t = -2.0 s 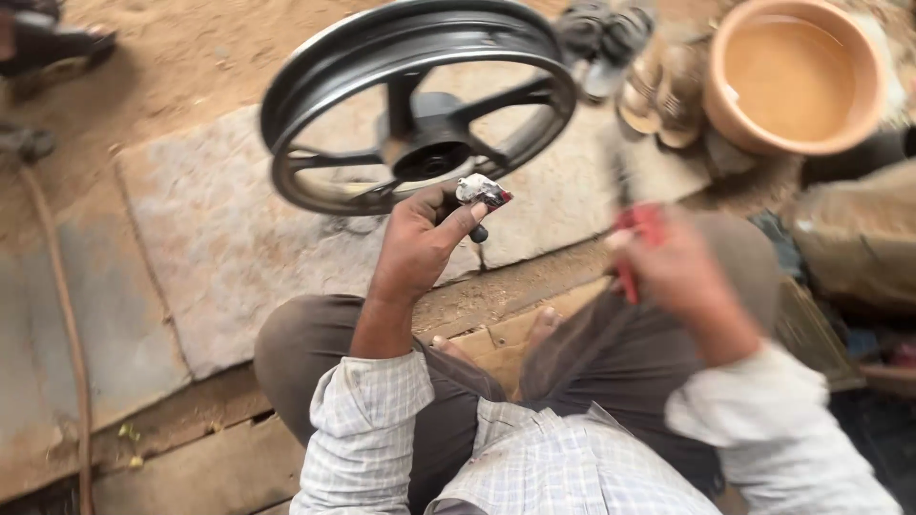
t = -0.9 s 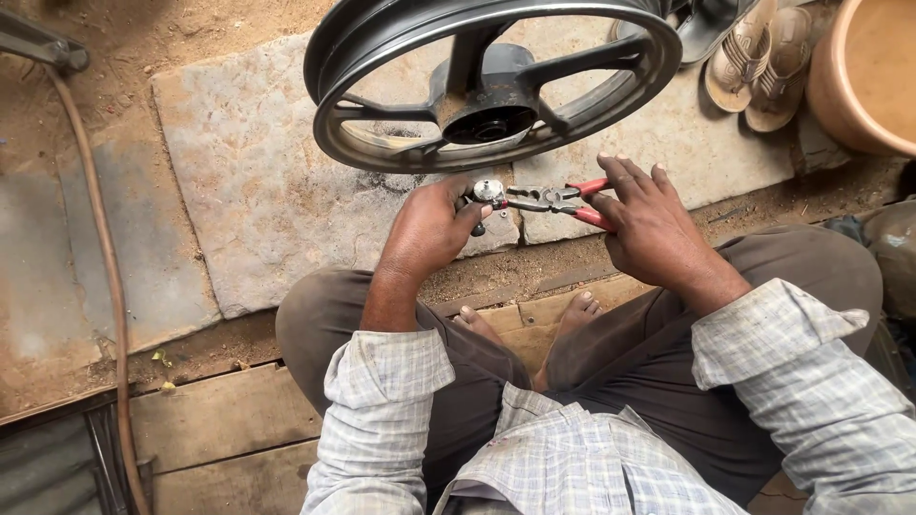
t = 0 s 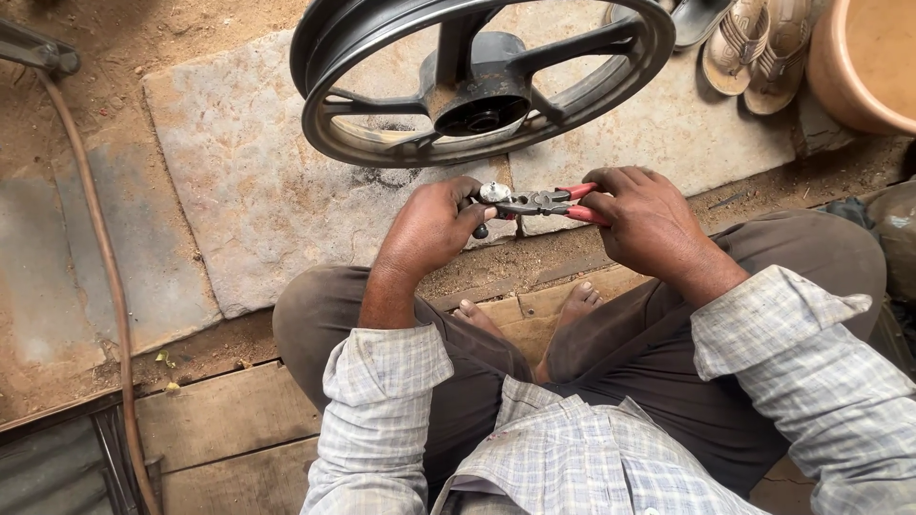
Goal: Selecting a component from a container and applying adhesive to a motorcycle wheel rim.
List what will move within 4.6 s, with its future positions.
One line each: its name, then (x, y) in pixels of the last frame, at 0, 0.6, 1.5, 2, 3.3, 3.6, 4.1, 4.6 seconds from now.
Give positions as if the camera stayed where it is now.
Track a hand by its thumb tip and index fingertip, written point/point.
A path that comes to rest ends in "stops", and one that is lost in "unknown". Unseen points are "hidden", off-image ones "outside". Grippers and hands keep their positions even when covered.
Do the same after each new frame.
red-handled pliers: (552, 203) (555, 194) (607, 187) (594, 160) (579, 177) (579, 169) stops
crumpled adhesive tube: (495, 196) (500, 183) (553, 196) (509, 147) stops
black rubber valve stem: (479, 230) (478, 224) (520, 230) (482, 215) hidden hidden hidden hidden
left hand: (494, 212)/(478, 208) (493, 207)/(483, 187) (510, 180)/(546, 222) (488, 164)/(510, 168) (508, 168)/(510, 157) stops
right hand: (590, 222)/(583, 206) (596, 209)/(595, 200) (614, 187)/(626, 182) (626, 193)/(607, 171) (609, 205)/(598, 173) (609, 205)/(600, 163) (605, 200)/(604, 170) (609, 198)/(607, 174)

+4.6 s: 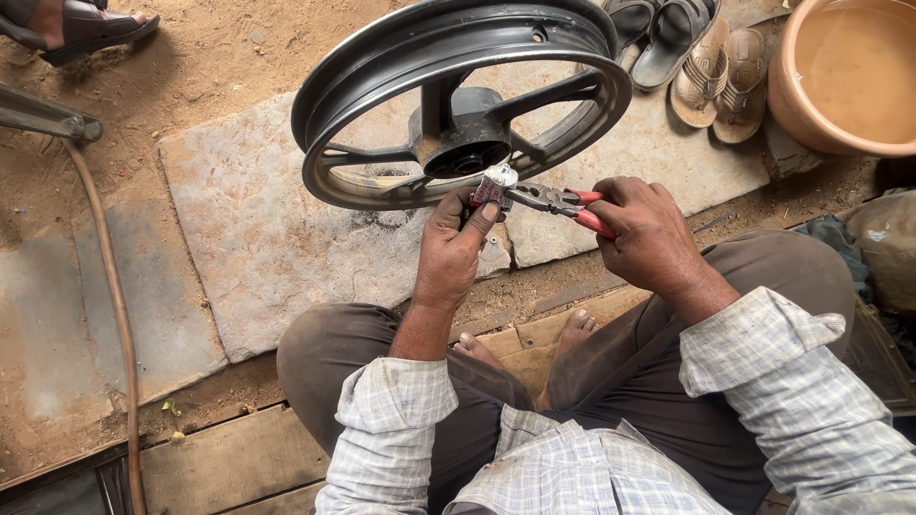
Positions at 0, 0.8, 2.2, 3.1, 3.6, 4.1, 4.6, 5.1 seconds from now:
red-handled pliers: (561, 202) (561, 197) (556, 237) (511, 228) stops
crumpled adhesive tube: (494, 185) (491, 188) (476, 178) (571, 153) (552, 157) (533, 146) stops
black rubber valve stem: hidden hidden hidden (475, 224) (488, 204) (502, 184) (514, 183) (515, 185)
left hand: (492, 206)/(495, 193) (488, 205)/(490, 189) (462, 201)/(469, 201) (469, 204)/(483, 193) (481, 189)/(490, 186) (491, 182)/(496, 175) (505, 191)/(509, 181) (508, 194)/(510, 184)
right hand: (587, 227)/(584, 206) (598, 231)/(583, 194) (580, 239)/(585, 243) (566, 165)/(565, 152) (553, 157)/(547, 154) (526, 158)/(526, 151) (527, 153)/(526, 143) (529, 154)/(530, 145)

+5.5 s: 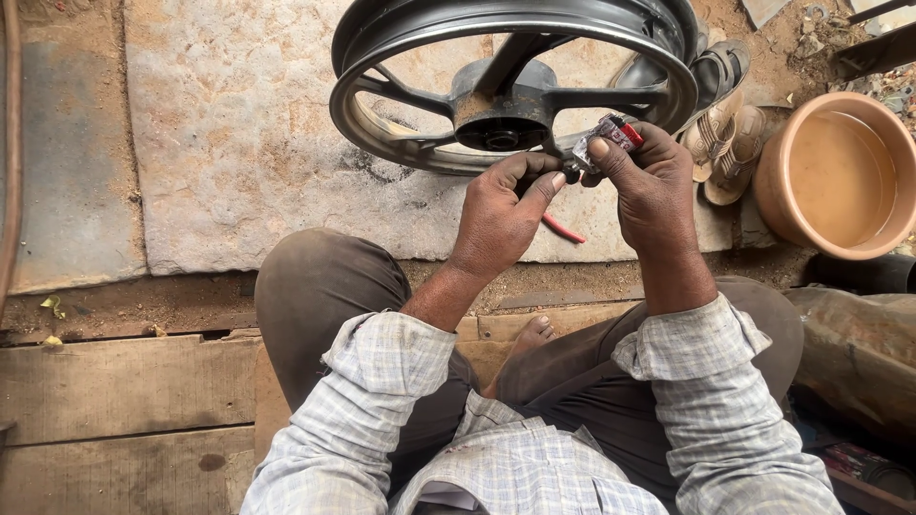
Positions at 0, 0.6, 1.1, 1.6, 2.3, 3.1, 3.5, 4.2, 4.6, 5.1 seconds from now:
crumpled adhesive tube: (605, 139) (607, 140) (602, 141) (605, 142) (602, 144) (601, 146) (621, 131) (597, 151) (590, 157) (599, 147)
right hand: (599, 144)/(597, 135) (595, 145)/(597, 140) (592, 148)/(596, 146) (592, 149)/(595, 147) (590, 150)/(596, 150) (587, 151)/(592, 151) (614, 138)/(613, 132) (583, 159)/(591, 155) (580, 164)/(588, 158) (588, 154)/(592, 154)

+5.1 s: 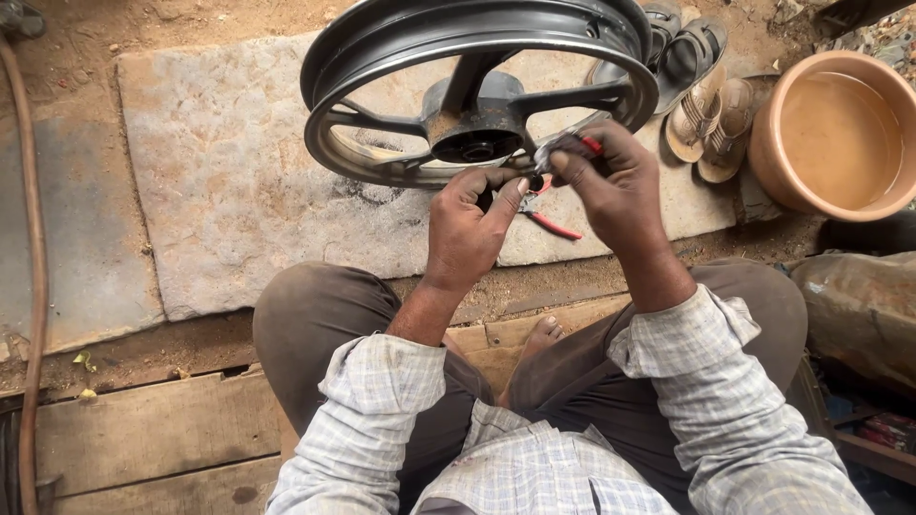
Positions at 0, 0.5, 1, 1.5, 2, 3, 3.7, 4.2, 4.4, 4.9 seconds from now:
crumpled adhesive tube: (564, 149) (643, 117) (522, 207) (512, 207) (514, 210) (522, 201) (615, 157) (495, 220) (490, 227) (482, 222)
black rubber valve stem: (534, 182) (530, 180) (473, 152) (486, 160) (477, 154) (486, 162) (460, 159) (481, 167) stops
left hand: (523, 184)/(521, 181) (521, 182)/(520, 181) (453, 157)/(467, 160) (461, 160)/(478, 161) (454, 159)/(475, 163) (464, 159)/(492, 152) (430, 154)/(446, 161) (459, 169)/(473, 175) stops
right hand: (554, 157)/(559, 156) (640, 128)/(636, 117) (530, 206)/(528, 195) (513, 209)/(516, 203) (517, 207)/(518, 203) (522, 203)/(527, 196) (620, 165)/(623, 154) (498, 243)/(502, 234) (524, 272)/(527, 276) (533, 307)/(540, 305)

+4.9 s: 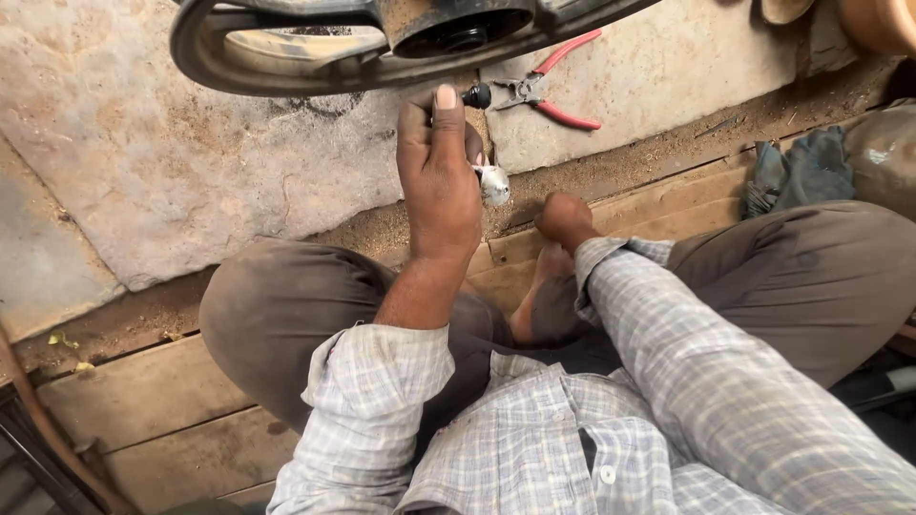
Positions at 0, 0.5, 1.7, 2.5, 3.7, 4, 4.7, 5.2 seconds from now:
crumpled adhesive tube: (491, 182) (475, 183) (459, 195) (509, 205) (556, 233) (552, 236) (549, 240) (558, 252)
black rubber valve stem: (475, 96) (454, 95) (434, 102) (499, 110) (554, 144) (556, 144) stops
small black tube cap: hidden hidden (644, 375) (639, 225) (566, 205) (591, 191) (545, 194) (548, 204)
left hand: (444, 93)/(463, 107) (422, 95)/(445, 108) (394, 101)/(418, 108) (463, 107)/(481, 118) (528, 136)/(542, 140) (536, 138)/(540, 149) (539, 134)/(541, 139) (539, 143)/(543, 140)
right hand: (542, 215)/(549, 210) (543, 199)/(553, 198) (685, 364)/(648, 351) (663, 229)/(636, 204) (592, 211)/(588, 185) (606, 203)/(602, 173) (554, 213)/(555, 187) (583, 206)/(583, 192)

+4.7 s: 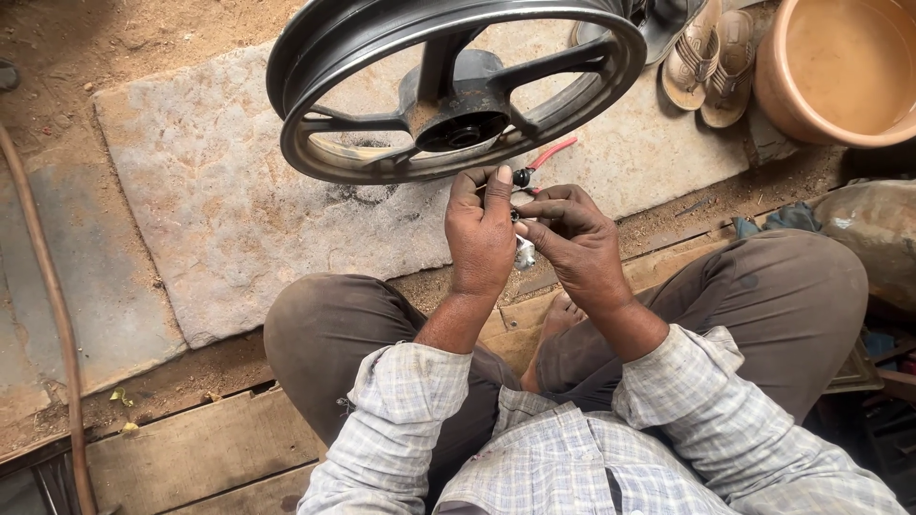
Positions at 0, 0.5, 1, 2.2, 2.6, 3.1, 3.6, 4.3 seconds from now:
crumpled adhesive tube: (522, 252) (524, 252) (522, 256) (518, 267) (518, 271) (524, 261) (504, 238) (511, 236)
black rubber valve stem: (520, 177) (517, 170) (513, 174) (531, 178) (533, 182) (522, 176) (478, 166) (484, 170)
small black tube cap: (515, 216) (513, 216) (514, 225) (514, 227) (515, 231) (544, 219) (518, 246) hidden
left hand: (505, 172)/(509, 179) (501, 171)/(506, 172) (496, 173)/(503, 176) (508, 175)/(516, 172) (509, 182)/(519, 175) (503, 173)/(515, 176) (463, 163)/(471, 163) (468, 168)/(471, 167)
right hand: (523, 228)/(522, 210) (541, 219)/(540, 211) (525, 238)/(528, 212) (600, 242)/(587, 197) (564, 238)/(563, 219) (553, 234)/(552, 214) (523, 259)/(524, 241) (509, 247)/(533, 248)

